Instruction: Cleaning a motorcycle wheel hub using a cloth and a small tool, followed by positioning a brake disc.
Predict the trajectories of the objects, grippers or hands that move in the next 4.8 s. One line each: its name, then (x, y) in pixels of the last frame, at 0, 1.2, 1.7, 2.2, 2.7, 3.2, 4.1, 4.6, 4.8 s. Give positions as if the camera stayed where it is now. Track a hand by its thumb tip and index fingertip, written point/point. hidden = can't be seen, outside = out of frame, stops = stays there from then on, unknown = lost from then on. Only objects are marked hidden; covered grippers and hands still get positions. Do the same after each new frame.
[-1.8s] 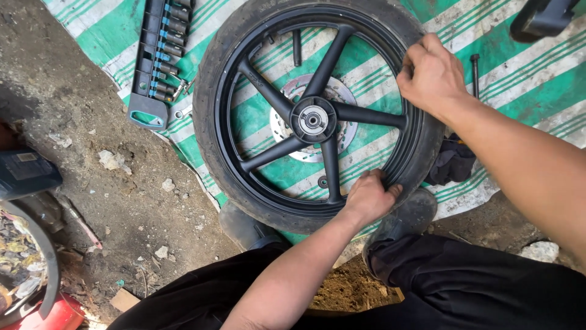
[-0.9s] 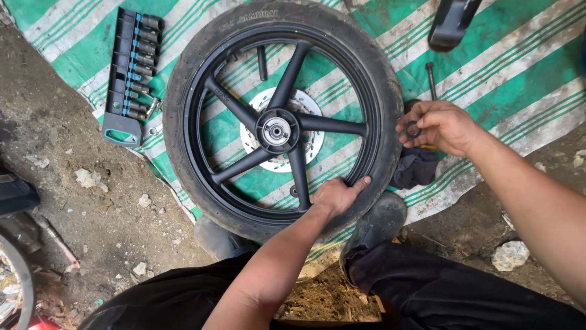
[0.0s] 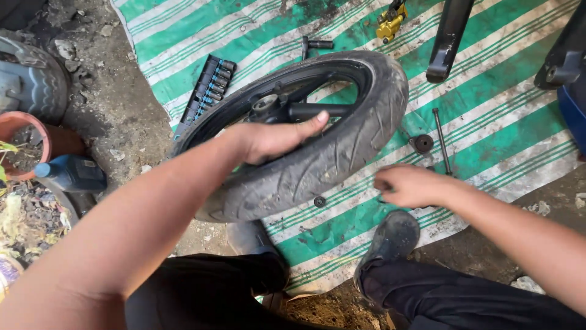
motorcycle wheel with brake disc: (288, 133) (311, 166) (353, 157) (345, 139) (306, 140) (260, 149) (279, 138) (309, 140) (325, 141)
black rubber seal ring: (383, 186) hidden hidden hidden (323, 125) (352, 154) (351, 138) (371, 141) hidden
left hand: (321, 106)/(323, 145) (333, 82)/(379, 143) (368, 71)/(373, 122) (318, 200)/(277, 176) (227, 124)/(263, 123) (208, 112)/(240, 113) (213, 111)/(244, 112) (233, 107)/(261, 111) (251, 106)/(279, 113)
right hand: (389, 194)/(385, 192) (377, 162)/(361, 146) (397, 155)/(393, 150) (381, 98)/(371, 93) (331, 126)/(334, 121) (359, 155)/(356, 152) (356, 136)/(348, 136) (377, 138)/(372, 137) (387, 144)/(383, 142)

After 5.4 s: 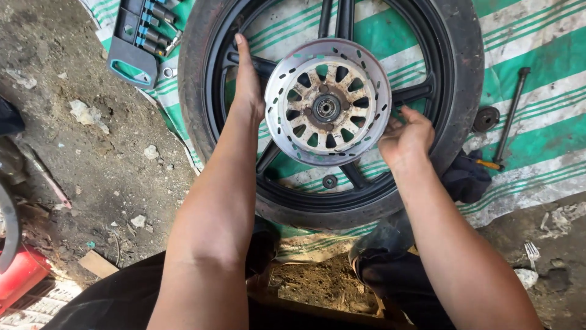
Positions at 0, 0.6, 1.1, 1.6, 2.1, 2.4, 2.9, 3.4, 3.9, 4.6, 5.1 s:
left hand: (235, 39)/(273, 52) (246, 65)/(265, 81) (254, 72)/(268, 86) (255, 73)/(271, 86) (256, 73)/(276, 87) (257, 73)/(278, 88) (255, 73)/(277, 87) (256, 75)/(278, 89) (251, 75)/(279, 90) stops
right hand: (407, 111)/(403, 108) (409, 108)/(410, 106) (346, 106)/(347, 98) (341, 108)/(340, 101) (337, 106)/(337, 96) (336, 107)/(333, 98) (339, 111)/(335, 97) (346, 102)/(356, 87) (344, 101)/(356, 89) (343, 106)/(355, 96) (345, 101)/(360, 86)

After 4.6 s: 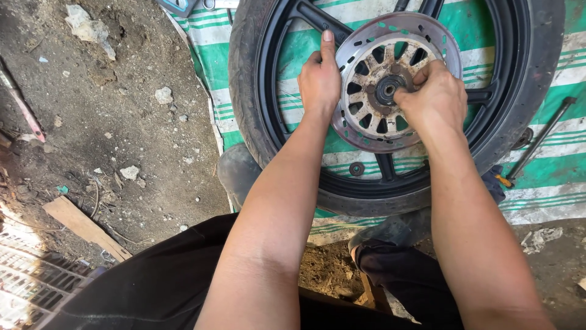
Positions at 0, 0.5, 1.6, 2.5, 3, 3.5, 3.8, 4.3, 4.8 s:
right hand: (402, 95)/(418, 88) (401, 90)/(422, 78) (384, 130)/(401, 88) (408, 87)/(417, 70) (396, 86)/(391, 69) (399, 85)/(387, 71) (413, 78)/(433, 64) (393, 98)/(414, 89) (395, 118)/(403, 86)

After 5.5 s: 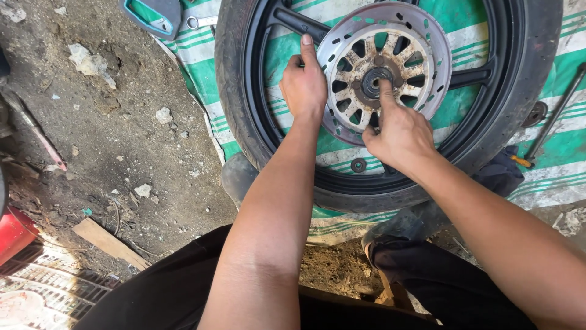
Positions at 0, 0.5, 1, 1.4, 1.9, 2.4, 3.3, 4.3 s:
motorcycle wheel with brake disc: (379, 81) (378, 81) (377, 74) (373, 68) (375, 74) stops
small flanged metal axle spacer: (358, 165) (358, 165) (359, 152) (359, 144) (376, 131) (401, 110) (386, 78) (382, 80)
left hand: (305, 39)/(314, 64) (305, 39)/(310, 62) (304, 33)/(311, 53) (296, 35)/(298, 52) (303, 37)/(301, 55) (300, 39)/(300, 59) (301, 37)/(309, 59) (303, 37)/(310, 61)
right hand: (371, 131)/(391, 81) (365, 131)/(390, 81) (366, 159)/(362, 153) (346, 156)/(363, 155) (348, 162)/(360, 161) (406, 128)/(403, 102) (381, 88)/(385, 71) (376, 85)/(383, 74)

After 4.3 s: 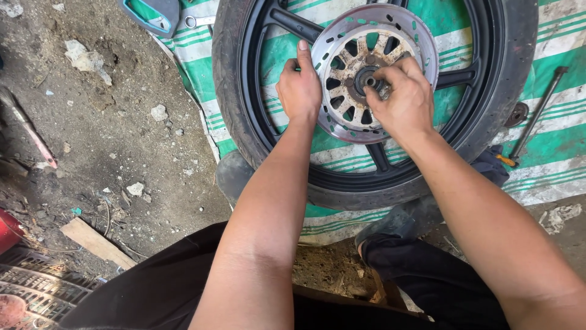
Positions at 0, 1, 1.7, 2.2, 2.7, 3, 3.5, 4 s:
small flanged metal axle spacer: (376, 85) (376, 86) (377, 86) (377, 86) (377, 85) (377, 86) (377, 85) (462, 56)
right hand: (371, 90)/(378, 79) (370, 90)/(377, 79) (372, 89)/(379, 80) (372, 89)/(381, 79) (372, 88)/(380, 79) (372, 89)/(380, 80) (372, 92)/(381, 75) (458, 55)/(451, 42)

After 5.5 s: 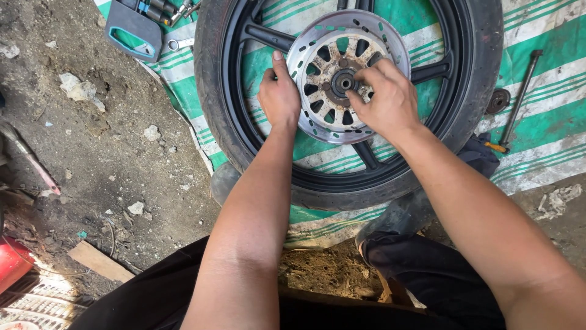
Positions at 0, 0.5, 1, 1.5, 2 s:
small flanged metal axle spacer: (354, 86) (353, 86) (354, 85) (433, 56) (358, 84)
right hand: (353, 93)/(357, 78) (348, 91)/(353, 77) (349, 91)/(353, 78) (430, 58)/(421, 46) (356, 90)/(359, 76)

